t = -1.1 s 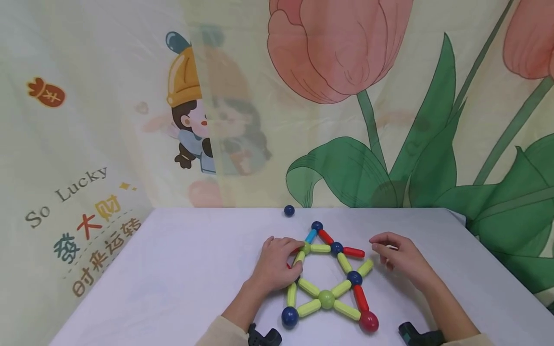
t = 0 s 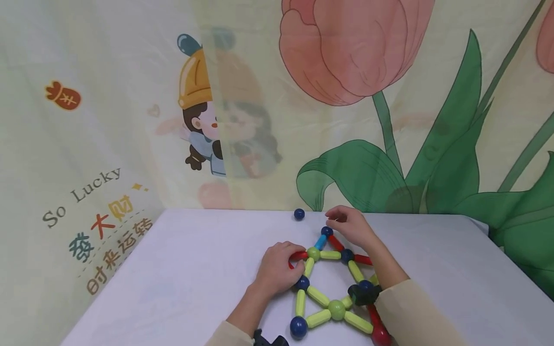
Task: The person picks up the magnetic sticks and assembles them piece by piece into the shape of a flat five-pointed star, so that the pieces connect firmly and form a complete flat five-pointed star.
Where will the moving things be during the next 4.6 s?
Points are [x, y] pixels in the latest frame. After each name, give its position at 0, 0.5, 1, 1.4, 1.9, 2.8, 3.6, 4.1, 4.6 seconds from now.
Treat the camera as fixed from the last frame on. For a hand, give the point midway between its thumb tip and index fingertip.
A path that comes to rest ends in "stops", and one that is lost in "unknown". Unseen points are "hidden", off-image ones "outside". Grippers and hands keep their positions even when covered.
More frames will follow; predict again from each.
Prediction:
dark blue magnetic ball: [299, 214] [299, 214] [299, 214] [299, 214] [300, 214] [306, 210] [322, 214] [342, 222] [361, 233]
right hand: [326, 220] [311, 217] [303, 213] [300, 211] [301, 214] [308, 210] [325, 214] [344, 223] [363, 235]

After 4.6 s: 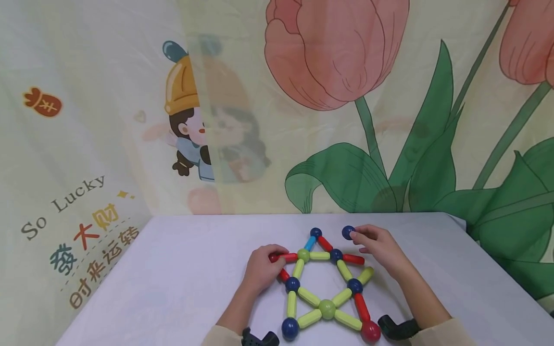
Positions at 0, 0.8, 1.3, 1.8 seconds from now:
dark blue magnetic ball: [348, 233] [366, 242] [375, 260] [372, 263]
right hand: [350, 234] [369, 243] [377, 261] [375, 263]

